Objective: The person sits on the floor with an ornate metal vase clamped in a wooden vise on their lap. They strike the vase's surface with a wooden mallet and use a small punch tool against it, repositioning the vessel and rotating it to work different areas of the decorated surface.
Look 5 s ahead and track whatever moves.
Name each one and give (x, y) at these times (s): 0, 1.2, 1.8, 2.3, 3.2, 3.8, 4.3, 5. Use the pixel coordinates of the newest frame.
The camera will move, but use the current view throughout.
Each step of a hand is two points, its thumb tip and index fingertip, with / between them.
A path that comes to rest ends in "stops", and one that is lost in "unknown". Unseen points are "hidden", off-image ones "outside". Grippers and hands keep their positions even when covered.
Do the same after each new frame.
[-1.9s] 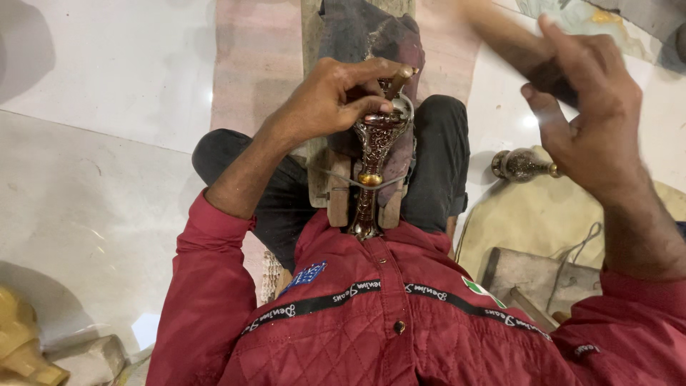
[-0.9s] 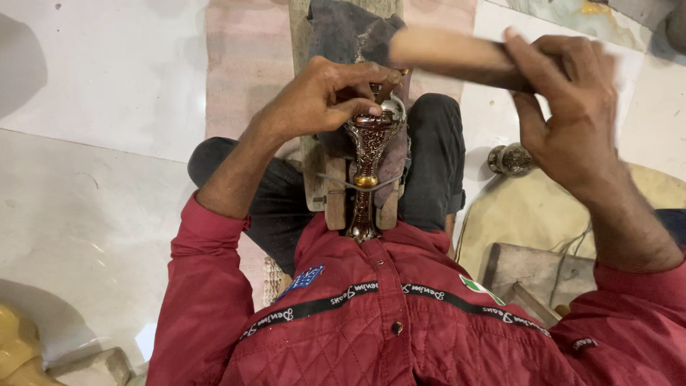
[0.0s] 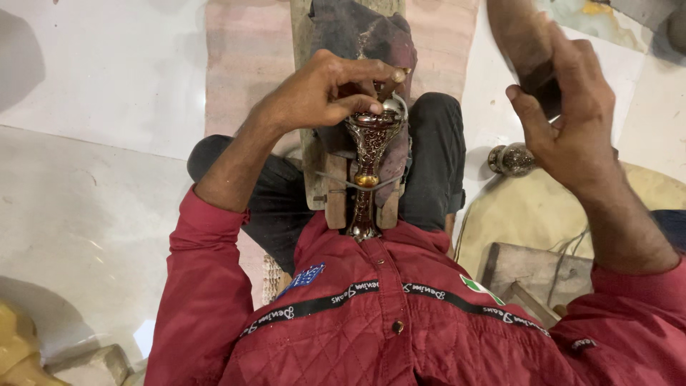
wooden stick mallet: (531, 54) (494, 86) (508, 37) (508, 34) (499, 47) (493, 71) (429, 76) (422, 100)
small metal punch: (389, 87) (372, 82) (378, 84) (378, 85) (379, 85) (371, 79) (332, 46) (357, 62)
left hand: (377, 107)/(398, 74) (370, 103)/(380, 67) (373, 107)/(384, 70) (377, 108)/(392, 74) (374, 106)/(388, 76) (375, 96)/(387, 68) (351, 51)/(335, 9) (377, 79)/(375, 40)
right hand: (516, 91)/(547, 15) (502, 96)/(476, 67) (519, 75)/(505, 20) (523, 73)/(512, 35) (528, 63)/(495, 38) (517, 99)/(496, 52) (388, 135)/(410, 110) (404, 125)/(407, 107)

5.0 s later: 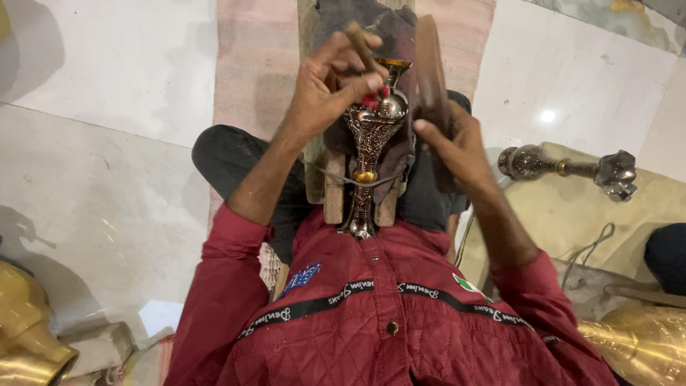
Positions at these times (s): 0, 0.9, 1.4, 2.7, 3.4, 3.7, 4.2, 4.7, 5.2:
wooden stick mallet: (433, 96) (528, 71) (563, 75) (527, 89) (502, 92) (459, 108) (429, 40) (386, 37) (460, 96)
small metal punch: (366, 56) (415, 82) (416, 86) (413, 87) (411, 86) (319, 36) (333, 139) (328, 107) (395, 83)
left hand: (385, 73)/(384, 33) (399, 105)/(418, 61) (402, 109)/(428, 67) (398, 107)/(422, 65) (391, 107)/(415, 80) (340, 53)/(326, 11) (348, 149)/(334, 120) (346, 116)/(333, 85) (390, 105)/(406, 63)
right hand: (413, 122)/(417, 104) (550, 108)/(555, 53) (543, 105)/(552, 52) (551, 109)/(536, 73) (521, 126)/(521, 82) (472, 143)/(476, 99) (377, 46)/(386, 40) (357, 59)/(390, 22) (467, 142)/(476, 84)

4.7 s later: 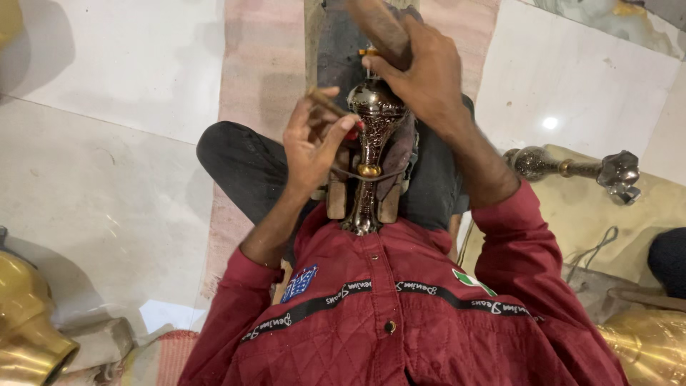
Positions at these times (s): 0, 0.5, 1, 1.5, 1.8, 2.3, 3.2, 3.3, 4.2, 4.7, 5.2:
wooden stick mallet: (390, 38) (463, 97) (508, 75) (554, 70) (559, 75) (528, 80) (563, 47) (542, 48) (521, 60) (539, 53) (548, 58)
small metal punch: (332, 106) (399, 82) (402, 83) (409, 81) (412, 81) (412, 82) (396, 78) (398, 78) (400, 79) stops
left hand: (350, 115)/(337, 85) (393, 104)/(410, 63) (398, 101)/(407, 57) (396, 104)/(417, 61) (395, 103)/(414, 62) (393, 99)/(420, 62) (389, 99)/(406, 59) (391, 100)/(409, 60) (390, 97)/(405, 59) (388, 100)/(408, 66) (395, 97)/(417, 62)
right hand: (361, 59)/(394, 23) (469, 143)/(479, 85) (539, 106)/(547, 46) (536, 100)/(557, 37) (554, 106)/(546, 55) (549, 109)/(549, 64) (537, 90)/(562, 19) (544, 90)/(540, 39) (551, 90)/(533, 49) (531, 87)/(545, 19) (540, 84)/(526, 38)

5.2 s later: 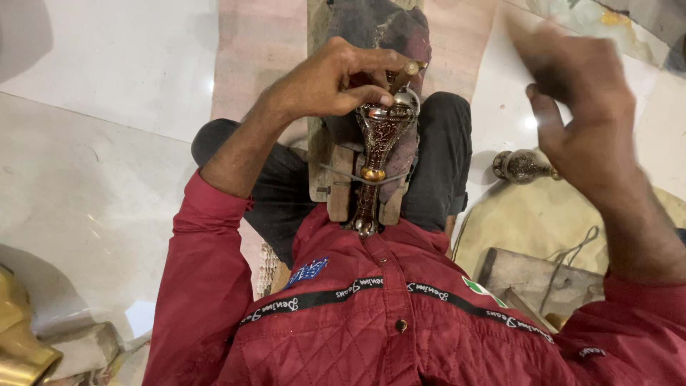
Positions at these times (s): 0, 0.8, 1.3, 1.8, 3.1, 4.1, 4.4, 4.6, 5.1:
wooden stick mallet: (544, 64) (491, 58) (389, 35) hidden (465, 102) (527, 44) (580, 46) (564, 36) (585, 43)
small metal punch: (401, 80) (324, 49) (347, 217) (376, 232) (415, 67) (418, 54) stops
ornate engraved metal vase: (379, 139) (379, 139) (375, 133) (380, 110) (380, 121) stops
left hand: (392, 98)/(415, 63) (346, 63)/(334, 23) (356, 229)/(344, 211) (382, 236)/(364, 227) (403, 90)/(420, 44) (404, 80)/(420, 33) stops
right hand: (536, 89)/(525, 44) (465, 82)/(483, 57) (366, 47)/(391, 33) unknown

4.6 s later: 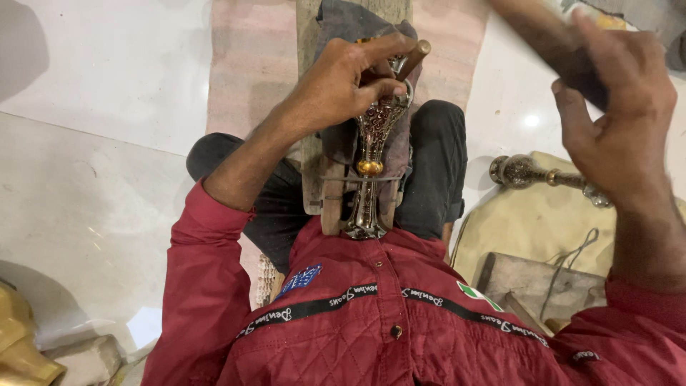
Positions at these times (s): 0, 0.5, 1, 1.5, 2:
wooden stick mallet: (557, 45) (578, 52) (520, 53) (526, 43) (553, 34)
right hand: (565, 87)/(575, 38) (571, 92)/(567, 33) (569, 90)/(563, 37) (576, 79)/(556, 34) (576, 86)/(577, 31)

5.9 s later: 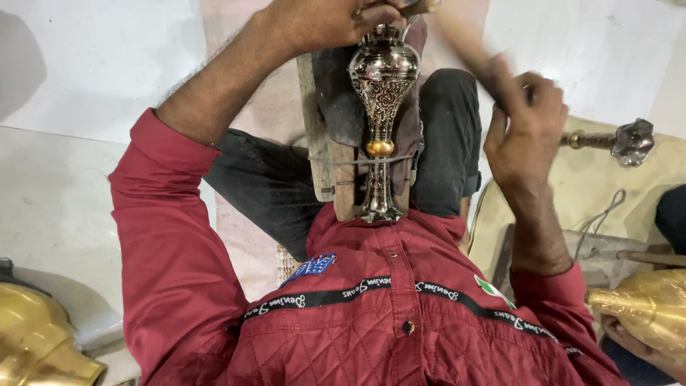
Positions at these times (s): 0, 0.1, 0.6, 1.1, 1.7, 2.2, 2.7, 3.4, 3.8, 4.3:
wooden stick mallet: (485, 64) (484, 65) (501, 45) (494, 46) (507, 16) (544, 1) (535, 2) (561, 7) (551, 4) (570, 8)
small metal punch: (418, 9) (419, 12) (409, 17) (404, 9) outside outside outside outside outside outside
left hand: (396, 19)/(400, 9) (399, 19)/(418, 6) (402, 23)/(420, 4) unknown
right hand: (505, 108)/(502, 67) (504, 111)/(509, 67) (535, 92)/(546, 46) (507, 99)/(516, 46) (531, 47)/(523, 15) (587, 35)/(574, 7) (585, 40)/outside (569, 41)/outside (561, 37)/outside (557, 36)/outside

